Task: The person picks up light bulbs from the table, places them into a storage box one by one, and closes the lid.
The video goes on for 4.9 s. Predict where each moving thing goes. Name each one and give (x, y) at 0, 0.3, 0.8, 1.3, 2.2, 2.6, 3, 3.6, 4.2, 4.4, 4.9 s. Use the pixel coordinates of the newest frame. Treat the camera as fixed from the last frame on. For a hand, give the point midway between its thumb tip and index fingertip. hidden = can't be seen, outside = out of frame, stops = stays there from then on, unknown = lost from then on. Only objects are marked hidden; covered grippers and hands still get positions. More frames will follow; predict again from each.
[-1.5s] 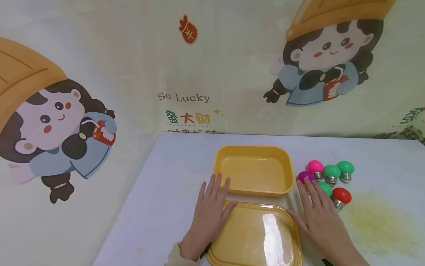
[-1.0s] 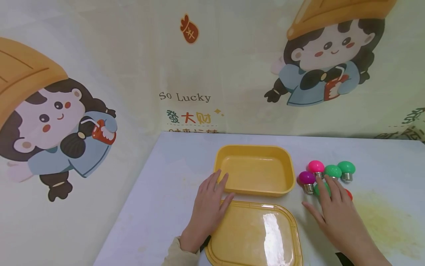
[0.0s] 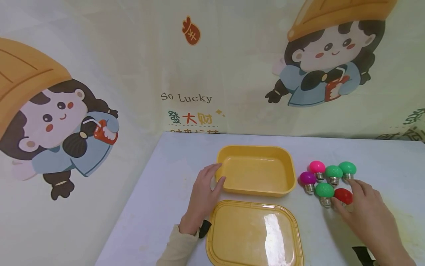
red light bulb: (343, 197) (343, 197) (343, 197) (342, 197) (342, 196) (342, 196) (343, 195) (341, 188) (326, 181) (321, 178) (306, 171)
left hand: (224, 173) (221, 169) (218, 165) stops
right hand: (346, 195) (355, 196) (354, 198) (349, 197) (347, 196) (347, 196) (348, 193) (347, 189) (328, 182) (323, 179) (309, 172)

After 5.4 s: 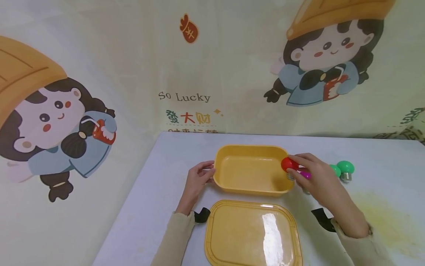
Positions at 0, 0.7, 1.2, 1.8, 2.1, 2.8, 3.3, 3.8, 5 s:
red light bulb: (290, 166) (273, 161) (262, 159) (253, 156) (247, 155) (239, 155) (236, 156) (233, 157) (230, 162)
right hand: (290, 167) (273, 162) (261, 159) (251, 155) (246, 155) (235, 155) (233, 155) (230, 157) (226, 159)

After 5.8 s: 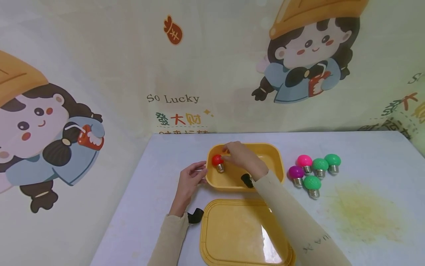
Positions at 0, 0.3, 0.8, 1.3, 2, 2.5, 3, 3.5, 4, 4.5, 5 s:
right hand: (222, 156) (225, 157) (234, 159) (245, 162) (265, 162) (274, 162) (284, 164) (292, 168) (292, 171) (290, 174) (289, 174)

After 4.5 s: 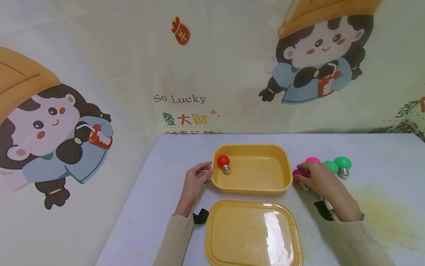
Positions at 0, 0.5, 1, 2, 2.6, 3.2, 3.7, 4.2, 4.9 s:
purple light bulb: (301, 177) (300, 177) (300, 172) (288, 160) (271, 156) (257, 155) (249, 154) (243, 155) (237, 158)
right hand: (298, 177) (297, 176) (296, 170) (285, 159) (268, 155) (253, 154) (245, 154) (239, 155) (232, 159)

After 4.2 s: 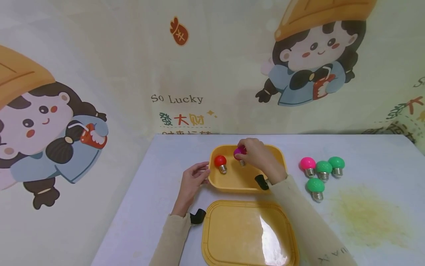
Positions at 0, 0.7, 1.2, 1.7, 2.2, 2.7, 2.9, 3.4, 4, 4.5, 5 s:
purple light bulb: (240, 155) (234, 158) (233, 160) (233, 160) (233, 160) (238, 160) stops
right hand: (236, 155) (229, 159) (228, 160) (228, 160) (230, 157) (236, 156) (239, 157) (250, 159) (270, 161) (286, 166) (297, 173)

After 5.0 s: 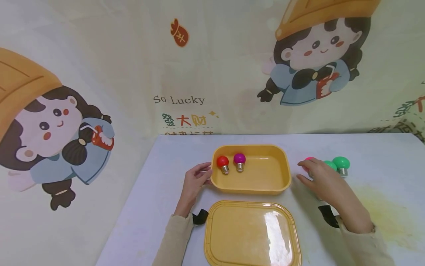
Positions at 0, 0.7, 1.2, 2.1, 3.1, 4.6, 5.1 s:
green light bulb: (319, 188) (319, 188) (319, 186) (311, 175) (282, 164) (256, 158) (250, 158)
right hand: (300, 173) (310, 181) (315, 185) (305, 174) (278, 163) (251, 158) (246, 157)

